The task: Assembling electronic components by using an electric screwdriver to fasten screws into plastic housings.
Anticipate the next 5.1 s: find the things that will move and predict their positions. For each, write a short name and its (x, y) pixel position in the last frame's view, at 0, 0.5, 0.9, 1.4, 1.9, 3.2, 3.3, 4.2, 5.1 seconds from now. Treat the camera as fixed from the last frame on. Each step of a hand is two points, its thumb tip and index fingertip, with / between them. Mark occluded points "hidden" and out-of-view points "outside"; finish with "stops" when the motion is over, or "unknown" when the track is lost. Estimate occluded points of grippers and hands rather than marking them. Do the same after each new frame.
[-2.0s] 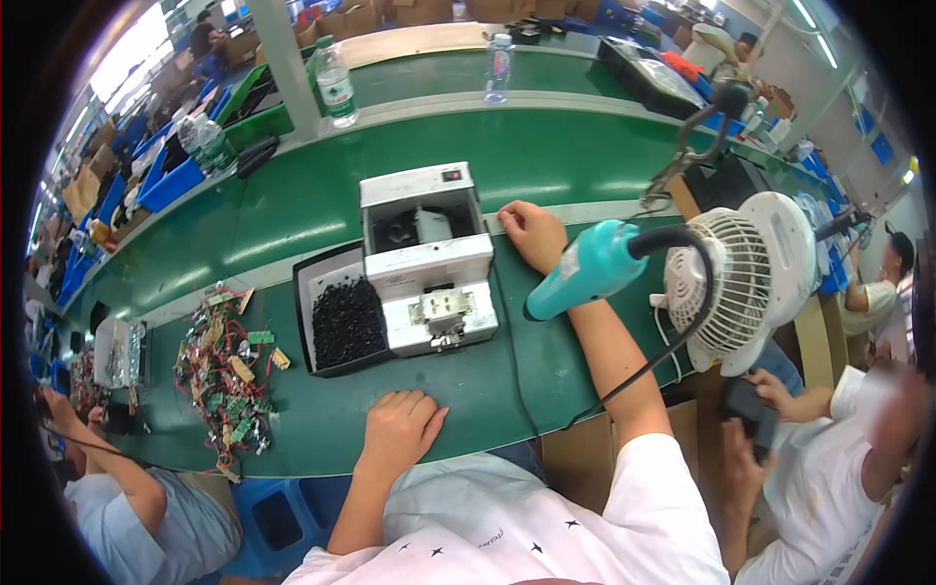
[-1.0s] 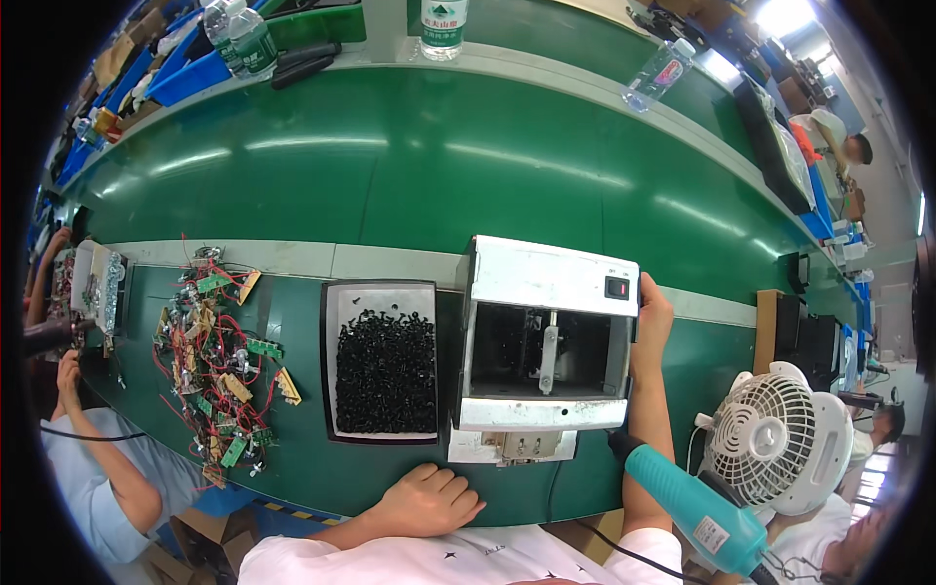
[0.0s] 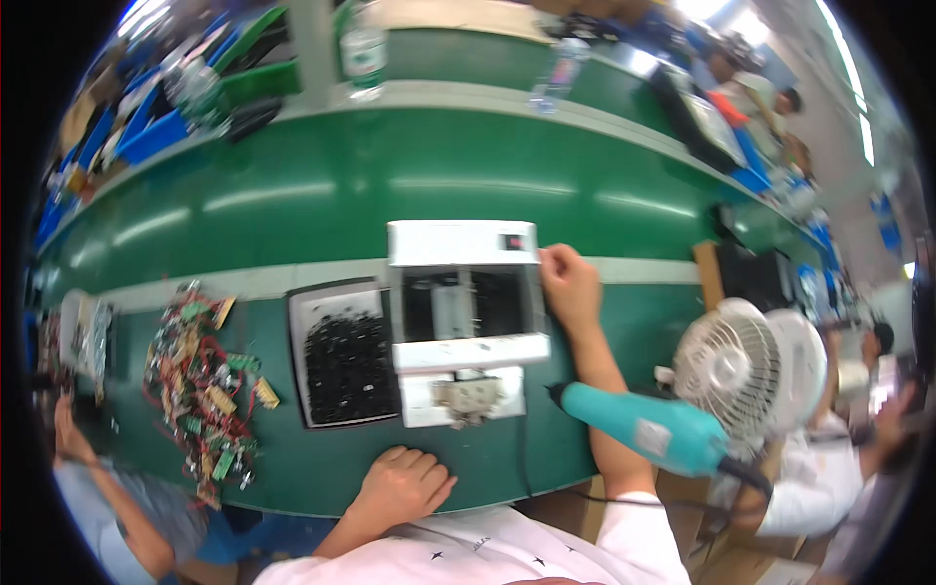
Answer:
black plastic housing: (724, 222) (716, 215) (709, 209) (701, 202) (600, 159) outside outside (435, 490) (433, 491)
teal electric screwdriver: (643, 426) (643, 426) (643, 426) (643, 426) (643, 426) (643, 426) (643, 426) (573, 437) (540, 563)
left hand: (449, 479)/(436, 482) (437, 469)/(425, 475) (437, 466)/(426, 472) (437, 467)/(427, 474) (466, 459)/(472, 450) (482, 441)/(439, 446) (439, 528)/(398, 538) (448, 464)/(427, 475) (449, 464)/(426, 476)
right hand: (542, 257)/(546, 262) (533, 260)/(533, 261) (537, 229)/(540, 231) (687, 196)/(703, 193) (637, 155)/(619, 133) (648, 403)/(606, 313) (735, 360)/(658, 299) (646, 469)/(530, 326) (656, 549)/(508, 465)

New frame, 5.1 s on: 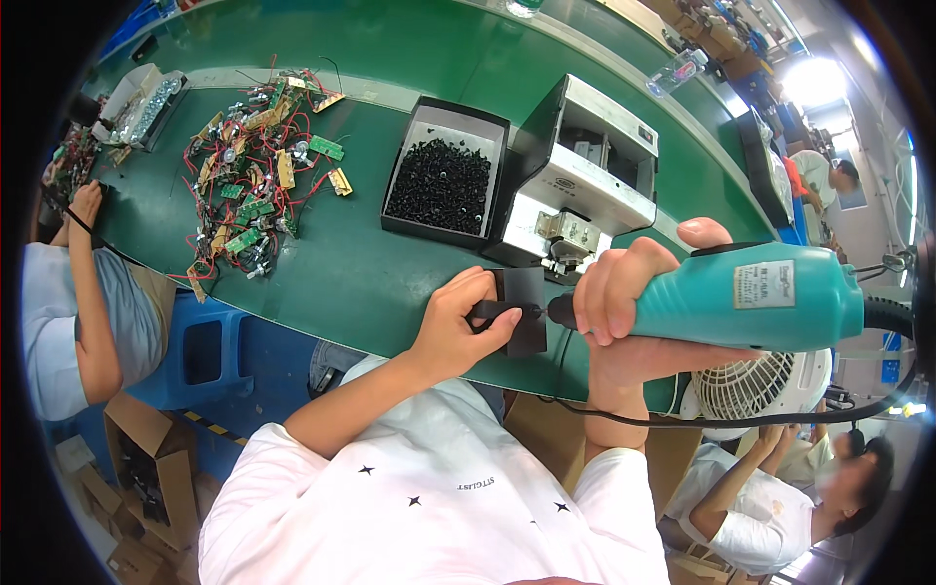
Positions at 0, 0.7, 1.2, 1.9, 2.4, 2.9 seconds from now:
black plastic housing: (516, 310) (451, 233) (422, 18) stops
teal electric screwdriver: (724, 297) (786, 351) (736, 257) (761, 303) stops
left hand: (511, 316)/(483, 320) (425, 232)/(410, 189) (491, 2)/outside (525, 380)/(508, 370) (539, 352)/(520, 343) (537, 355)/(520, 344)
right hand: (775, 356)/(695, 207) (802, 392)/(795, 293) (707, 265)/(703, 201) (688, 219)/(675, 206) (642, 213)/(645, 212) (653, 215)/(644, 209)

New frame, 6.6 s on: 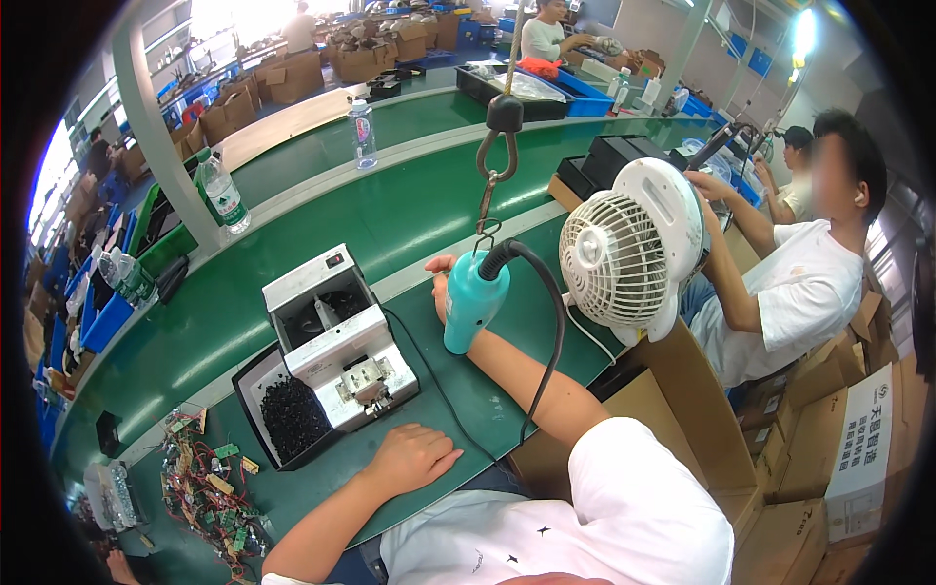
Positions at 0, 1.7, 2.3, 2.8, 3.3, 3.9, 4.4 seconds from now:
right hand: (423, 276)/(430, 268) (418, 574)/(385, 569) outside outside outside outside outside

